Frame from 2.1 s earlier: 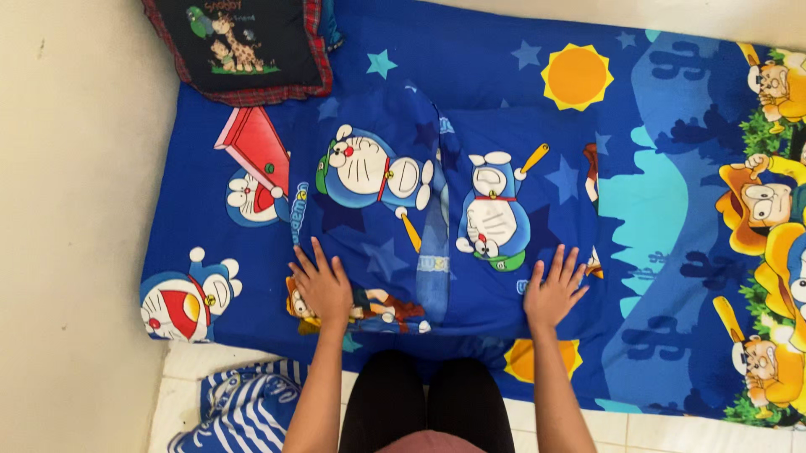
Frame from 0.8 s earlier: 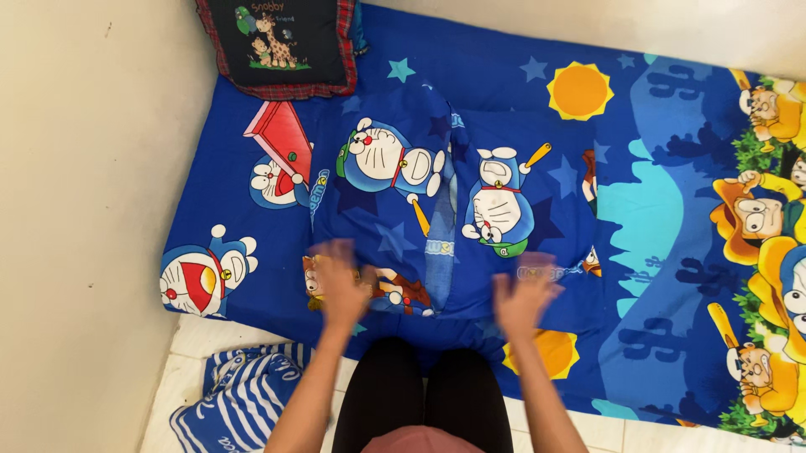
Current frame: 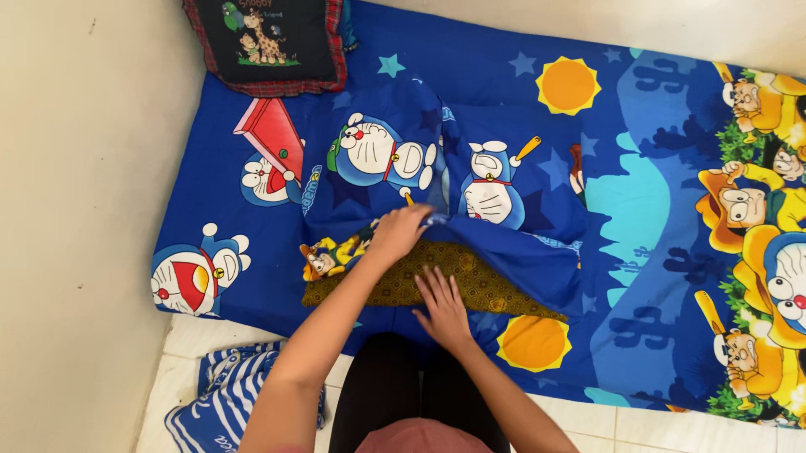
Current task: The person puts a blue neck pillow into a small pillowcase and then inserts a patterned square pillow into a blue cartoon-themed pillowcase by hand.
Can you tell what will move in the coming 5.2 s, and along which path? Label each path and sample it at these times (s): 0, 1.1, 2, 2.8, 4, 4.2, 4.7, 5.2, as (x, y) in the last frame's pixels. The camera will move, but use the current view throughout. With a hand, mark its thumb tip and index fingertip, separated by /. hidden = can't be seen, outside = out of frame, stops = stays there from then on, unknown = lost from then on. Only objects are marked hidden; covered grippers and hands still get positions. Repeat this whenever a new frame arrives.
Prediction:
blue cartoon pillowcase: (447, 182) (483, 182) (550, 246) (550, 246) (550, 246) (550, 246) (542, 225) (538, 191)
olive patterned pillow: (453, 277) (491, 282) (585, 242) (415, 231) (328, 222) (330, 225) (322, 224) (329, 209)
left hand: (427, 231)/(432, 211) (429, 195)/(444, 187) (365, 229)/(393, 218) (422, 253)/(418, 222) (320, 207)/(281, 187) (453, 219)/(423, 181) (392, 216)/(407, 182) (390, 220)/(409, 186)
right hand: (415, 310)/(417, 277) (566, 315)/(549, 273) (595, 275)/(595, 237) (472, 230)/(485, 207) (424, 247)/(438, 230) (431, 253)/(428, 240) (445, 202)/(446, 199) (439, 190)/(449, 183)

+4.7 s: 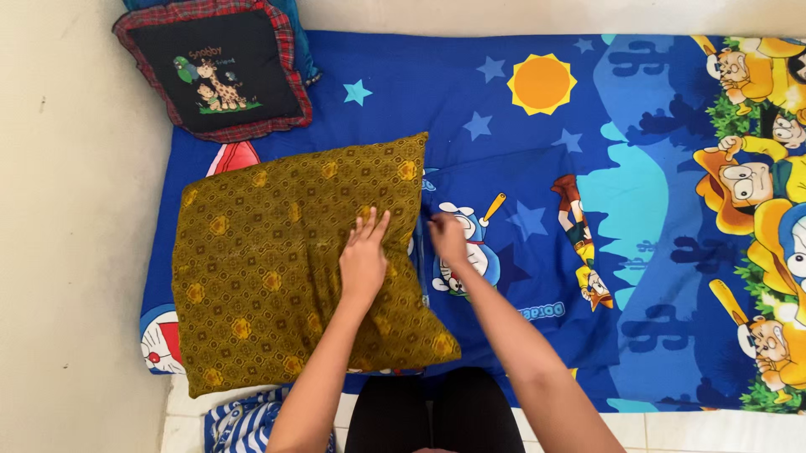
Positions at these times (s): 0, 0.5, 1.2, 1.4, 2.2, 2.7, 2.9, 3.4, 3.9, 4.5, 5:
blue cartoon pillowcase: (516, 258) (514, 227) (532, 217) (532, 216) (520, 235) (528, 255) (529, 255) (528, 241) (503, 250) (500, 257) (498, 243)
olive patterned pillow: (305, 264) (307, 251) (317, 253) (320, 256) (322, 251) (323, 259) (325, 258) (330, 263) (315, 256) (305, 266) (297, 266)
left hand: (374, 247)/(386, 212) (371, 255)/(386, 217) (431, 199)/(414, 181) (429, 177)/(415, 148) (446, 292)/(437, 260) (433, 295)/(441, 280) (430, 265)/(434, 255) (440, 262)/(444, 250) (437, 295)/(441, 270) (389, 274)/(391, 258) (389, 200)/(387, 188)
right hand: (433, 221)/(434, 216) (426, 208)/(435, 199) (455, 150)/(456, 151) (454, 145)/(455, 146) (462, 232)/(469, 222) (469, 237)/(472, 225) (469, 254)/(465, 245) (477, 321)/(476, 322) (430, 332)/(431, 336) (445, 240)/(441, 243) (419, 174)/(420, 168)

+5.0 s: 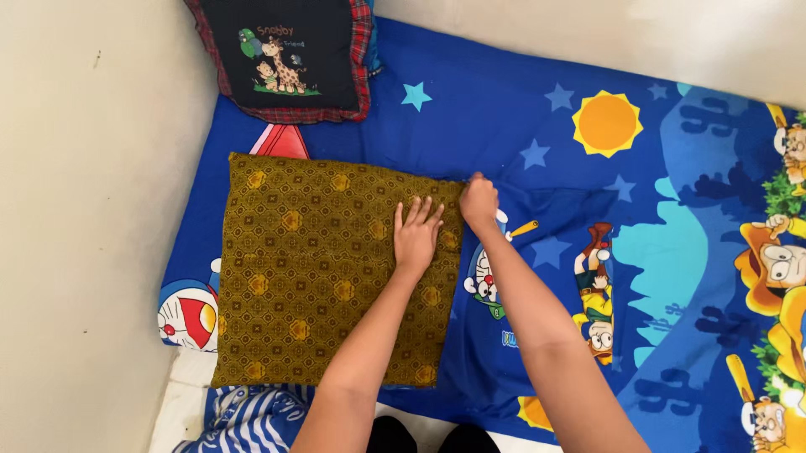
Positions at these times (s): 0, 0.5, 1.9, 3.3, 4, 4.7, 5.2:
blue cartoon pillowcase: (542, 277) (518, 273) (505, 276) (485, 265) (482, 256) (473, 262) (477, 281)
olive patterned pillow: (338, 271) (331, 273) (335, 274) (333, 269) (321, 268) (326, 269) (336, 278)
left hand: (442, 217)/(441, 203) (432, 244)/(432, 233) (433, 371)/(429, 370) (407, 207)/(400, 207) (401, 166)/(399, 164) (269, 294)/(252, 287) (283, 298)/(283, 302)
right hand: (471, 188)/(473, 182) (412, 187)/(411, 184) (487, 324)/(496, 319) (476, 271)/(474, 265) (540, 275)/(536, 270) (386, 270)/(394, 243) (408, 271)/(409, 257)

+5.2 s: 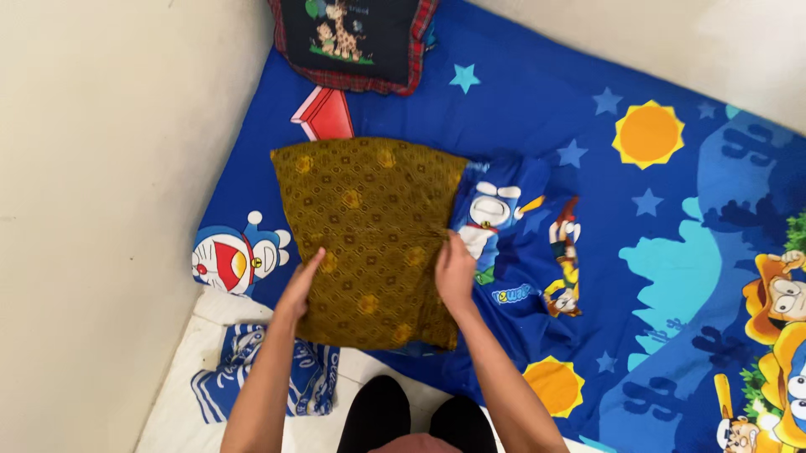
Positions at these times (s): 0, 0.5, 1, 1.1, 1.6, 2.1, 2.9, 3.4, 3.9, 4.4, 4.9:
blue cartoon pillowcase: (516, 262) (622, 286) (638, 277) (637, 272) (653, 271) (641, 287) (633, 312) (727, 218) (571, 235) (566, 245) (563, 239)
olive patterned pillow: (375, 242) (482, 246) (483, 241) (482, 240) (491, 235) (485, 269) (475, 284) (537, 239) (445, 223) (432, 288) (432, 288)
left hand: (324, 252)/(316, 257) (435, 243)/(405, 240) (497, 248)/(499, 216) (494, 247)/(496, 217) (534, 164)/(535, 139) (521, 245)/(528, 240) (400, 184)/(387, 180) (368, 151)/(407, 148) (416, 224)/(417, 230) (435, 224)/(432, 220) (465, 139)/(436, 129)
right hand: (450, 243)/(452, 230) (548, 255)/(553, 247) (582, 193)/(609, 184) (588, 182)/(606, 178) (607, 174)/(608, 175) (558, 192)/(560, 198) (566, 249)/(570, 250) (682, 297)/(684, 292) (536, 325)/(539, 325) (528, 237)/(532, 228) (502, 247)/(524, 224)

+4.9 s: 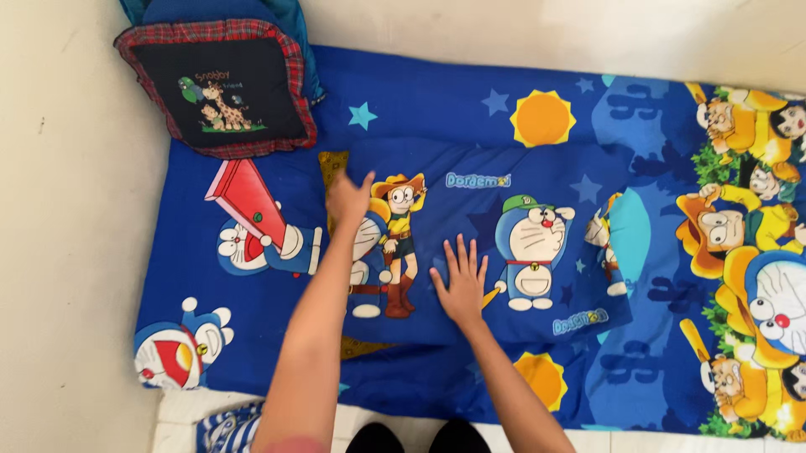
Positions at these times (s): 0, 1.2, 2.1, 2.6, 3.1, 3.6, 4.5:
blue cartoon pillowcase: (485, 245) (470, 250) (588, 225) (505, 138) (502, 148) (493, 151) (487, 150)
olive patterned pillow: (335, 182) hidden (466, 315) (415, 251) (414, 261) (424, 289) (425, 296)
left hand: (370, 177)/(341, 174) (339, 221)/(316, 213) (379, 315)/(394, 281) (337, 249)/(340, 241) (312, 259)/(320, 249) (327, 263)/(325, 250) (417, 193)/(420, 184)
right hand: (433, 270)/(446, 242) (553, 309)/(558, 303) (639, 227)/(657, 204) (471, 200)/(487, 184) (493, 277)/(514, 268) (501, 286)/(531, 271) (451, 209)/(449, 188)

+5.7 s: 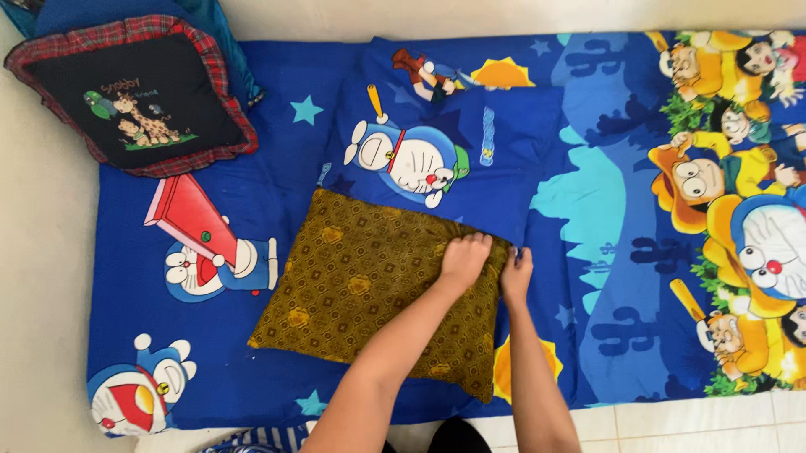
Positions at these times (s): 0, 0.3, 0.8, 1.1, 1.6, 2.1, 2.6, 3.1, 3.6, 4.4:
blue cartoon pillowcase: (441, 145) (444, 135) (429, 146) (424, 150) (432, 144) (419, 140) (420, 151) (400, 156) (383, 163) (438, 166)
olive patterned pillow: (384, 289) (394, 274) (384, 289) (391, 287) (394, 282) (386, 278) (391, 292) (395, 291) (386, 297) (386, 293)
left hand: (481, 247)/(482, 240) (481, 208)/(489, 197) (426, 239)/(427, 221) (292, 247)/(290, 246) (306, 253)/(309, 253) (295, 248)/(281, 239) (311, 228)/(313, 223) (309, 248)/(307, 253) (256, 280)/(262, 273) (482, 290)/(491, 267)
right hand: (512, 245)/(513, 254) (509, 258)/(510, 270) (475, 268)/(491, 258) (318, 255)/(343, 207) (359, 230)/(354, 205) (363, 230)/(354, 206) (314, 246)/(321, 207) (350, 228)/(343, 201) (341, 233)/(343, 217) (504, 269)/(503, 263)

